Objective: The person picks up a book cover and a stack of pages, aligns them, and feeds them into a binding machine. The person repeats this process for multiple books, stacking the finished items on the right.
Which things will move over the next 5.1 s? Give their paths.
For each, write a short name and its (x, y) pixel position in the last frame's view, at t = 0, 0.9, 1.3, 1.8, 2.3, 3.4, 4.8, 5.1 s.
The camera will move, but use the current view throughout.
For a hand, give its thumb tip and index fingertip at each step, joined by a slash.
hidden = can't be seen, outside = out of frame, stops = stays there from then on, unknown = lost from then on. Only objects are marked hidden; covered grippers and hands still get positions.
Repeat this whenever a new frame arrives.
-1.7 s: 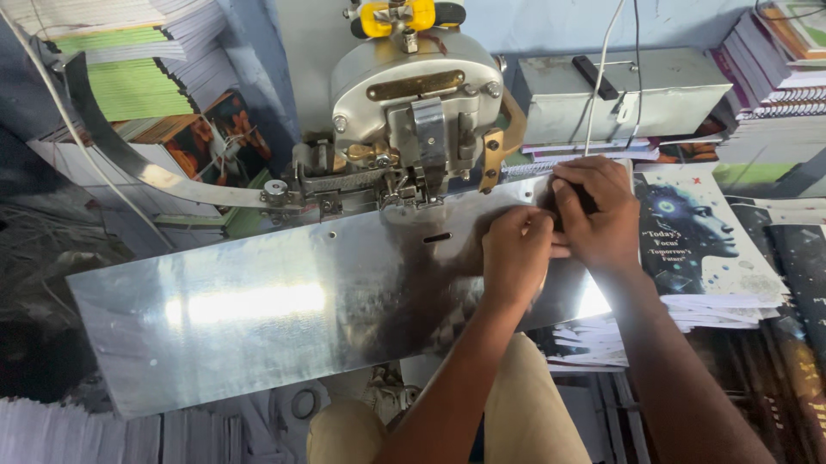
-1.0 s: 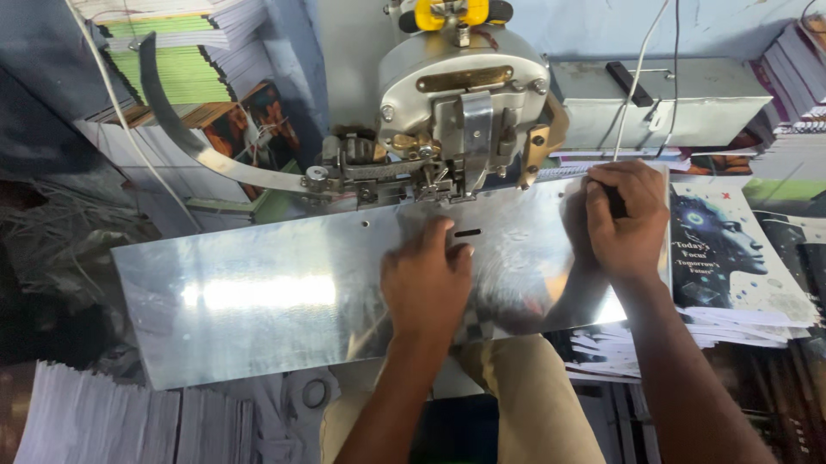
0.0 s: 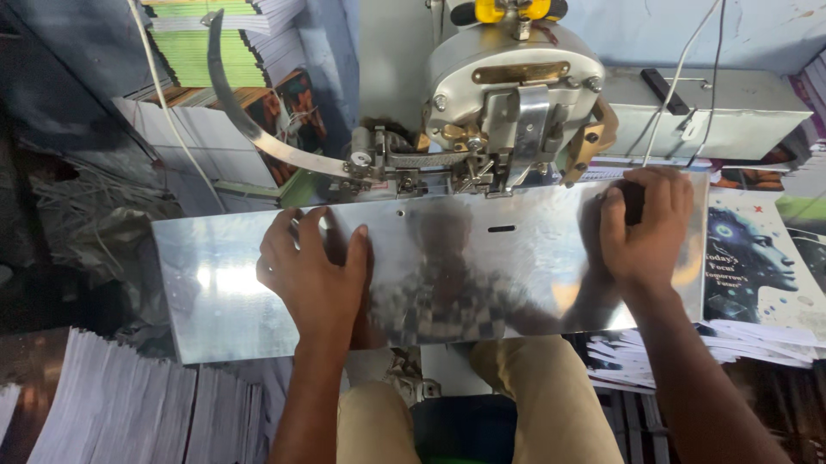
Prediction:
left hand: (362, 234)/(320, 211) (287, 255)/(285, 210) (288, 250)/(282, 209) (302, 250)/(282, 208) (289, 254)/(285, 210) (77, 317)/(49, 282) outside outside
right hand: (614, 197)/(627, 184) (423, 269)/(411, 239) (387, 261)/(367, 224) (331, 256)/(306, 209) (295, 251)/(301, 191) (289, 252)/(328, 194) (297, 252)/(332, 190) (297, 251)/(333, 187)

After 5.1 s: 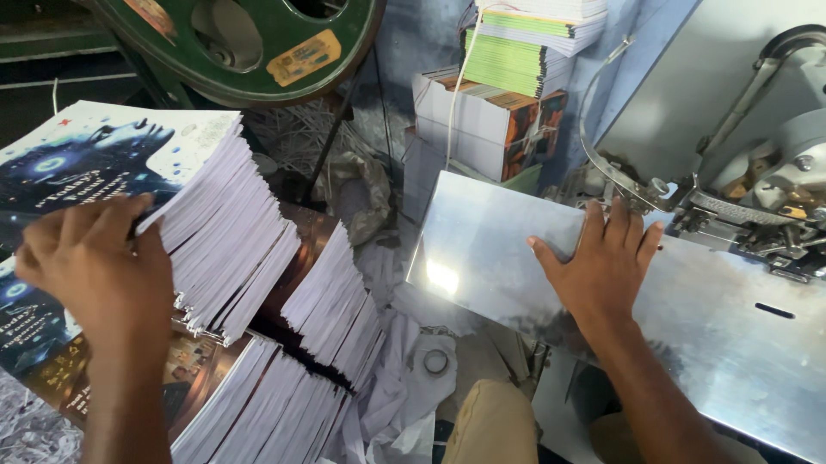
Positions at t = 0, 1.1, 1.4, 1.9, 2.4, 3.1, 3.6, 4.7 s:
notebook with dark blue and white "Today's Focus" cover: (84, 174) (164, 206) (207, 214) (326, 209) (434, 230) (522, 249) (555, 257) (551, 266)
left hand: (145, 243)/(140, 225) (263, 266)/(281, 242) (316, 284)/(328, 265) (429, 341)/(400, 287) (423, 211)/(429, 168) (513, 207)/(527, 166) (543, 216)/(555, 187) (459, 206)/(449, 196)
right hand: (531, 244)/(593, 205) (384, 185)/(323, 232) (331, 227)/(321, 224) (417, 241)/(407, 215) (517, 272)/(510, 240) (596, 288)/(587, 259) (627, 297)/(617, 271) (632, 308)/(621, 282)

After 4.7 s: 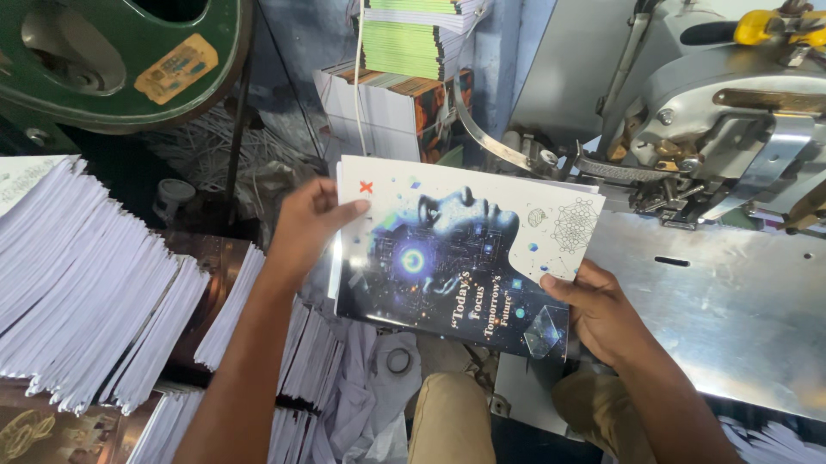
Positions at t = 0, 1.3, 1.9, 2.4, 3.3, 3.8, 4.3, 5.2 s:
notebook with dark blue and white "Today's Focus" cover: (462, 255) (391, 257) (356, 247) (323, 221) (385, 248) (402, 249) (419, 259) (461, 274)
left hand: (362, 207)/(353, 197) (310, 289)/(306, 256) (250, 287)/(265, 250) (100, 287)/(206, 236) (288, 196)/(284, 178) (316, 189)/(309, 174) (341, 194)/(326, 174) (383, 202)/(375, 173)
right hand: (550, 282)/(539, 256) (515, 321)/(501, 233) (467, 328)/(449, 296) (413, 300)/(397, 285) (473, 229)/(464, 226) (489, 214)/(484, 218) (504, 224)/(525, 263) (558, 232)/(577, 265)

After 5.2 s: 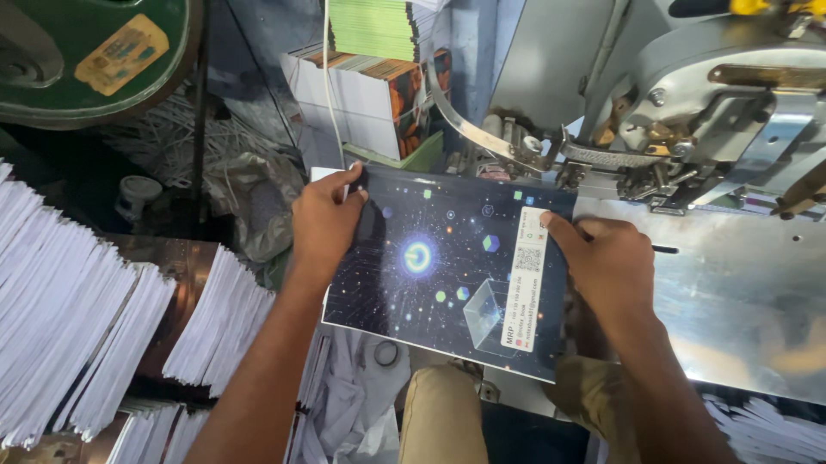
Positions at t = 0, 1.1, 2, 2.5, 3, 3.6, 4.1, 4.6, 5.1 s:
notebook with dark blue and white "Today's Focus" cover: (448, 267) (522, 279) (561, 283) (573, 284) (582, 288) (581, 289) (581, 287) (619, 291) (637, 294)
left hand: (364, 194)/(353, 164) (427, 203)/(418, 169) (459, 213)/(452, 181) (471, 214)/(464, 183) (484, 217)/(477, 182) (483, 220)/(473, 187) (484, 221)/(483, 201) (516, 235)/(515, 200) (530, 237)/(532, 204)
right hand: (547, 220)/(567, 253) (630, 227)/(638, 259) (675, 239)/(689, 259) (684, 248)/(722, 211) (693, 255)/(720, 221) (696, 256)/(721, 220) (696, 254)/(719, 219) (721, 255)/(731, 209) (689, 264)/(707, 211)

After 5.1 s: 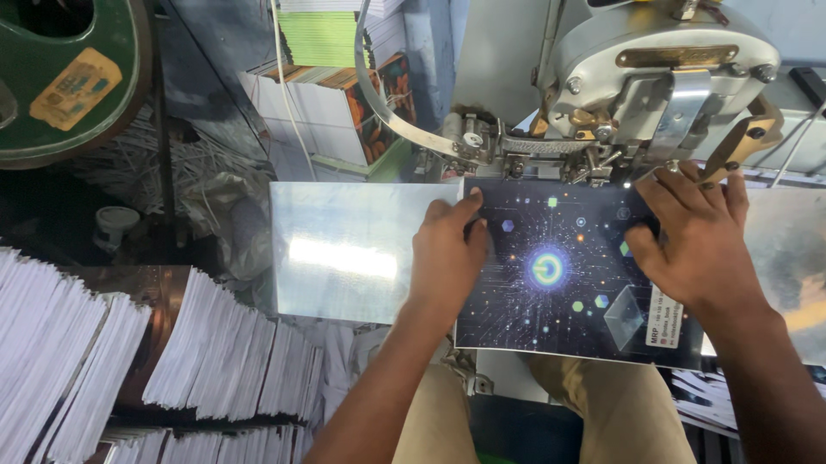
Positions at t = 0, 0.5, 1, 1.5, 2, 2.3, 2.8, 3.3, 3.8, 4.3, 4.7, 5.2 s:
notebook with dark blue and white "Today's Focus" cover: (585, 268) (611, 271) (617, 274) (615, 275) (631, 274) (653, 278) (677, 280) (695, 281) (707, 285) (708, 285) (712, 289) (718, 286)
left hand: (480, 224)/(478, 192) (505, 228)/(505, 194) (510, 228)/(510, 197) (510, 230)/(508, 196) (522, 228)/(522, 196) (542, 232)/(541, 199) (562, 247)/(560, 203) (576, 251)/(574, 204) (589, 255)/(585, 206) (588, 254)/(585, 208) (590, 256)/(589, 207) (599, 255)/(602, 207)
right hand: (631, 234)/(643, 182) (627, 233)/(663, 184) (634, 232)/(669, 182) (630, 233)/(667, 185) (626, 229)/(649, 190) (612, 222)/(641, 194) (617, 229)/(656, 192) (635, 233)/(668, 194) (647, 236)/(687, 197) (644, 235)/(683, 196) (658, 241)/(691, 191) (728, 256)/(724, 186)

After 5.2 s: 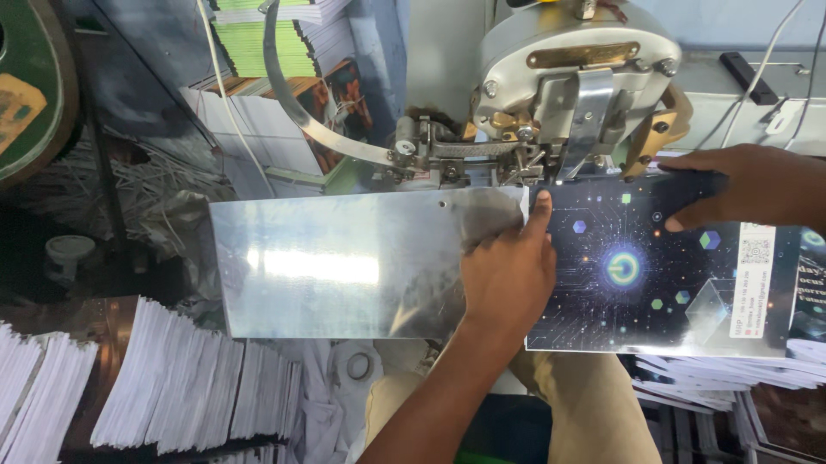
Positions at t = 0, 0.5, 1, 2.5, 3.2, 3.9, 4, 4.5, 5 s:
notebook with dark blue and white "Today's Focus" cover: (662, 264) (694, 263) (750, 244) (798, 153) (800, 197) (783, 197) (783, 202) (766, 205) (796, 211)
left hand: (547, 243)/(546, 197) (571, 252)/(574, 203) (620, 262)/(618, 216) (658, 264)/(644, 222) (693, 230)/(695, 240) (668, 210)/(676, 232) (670, 208)/(677, 237) (664, 213)/(663, 248) (681, 215)/(694, 238)
right hand: (673, 234)/(667, 167) (702, 229)/(711, 183) (786, 198)/(799, 168) outside (776, 238)/(761, 228) (699, 264)/(715, 248) (736, 266)/(737, 263) (787, 309)/(799, 295) (801, 327)/(791, 318)

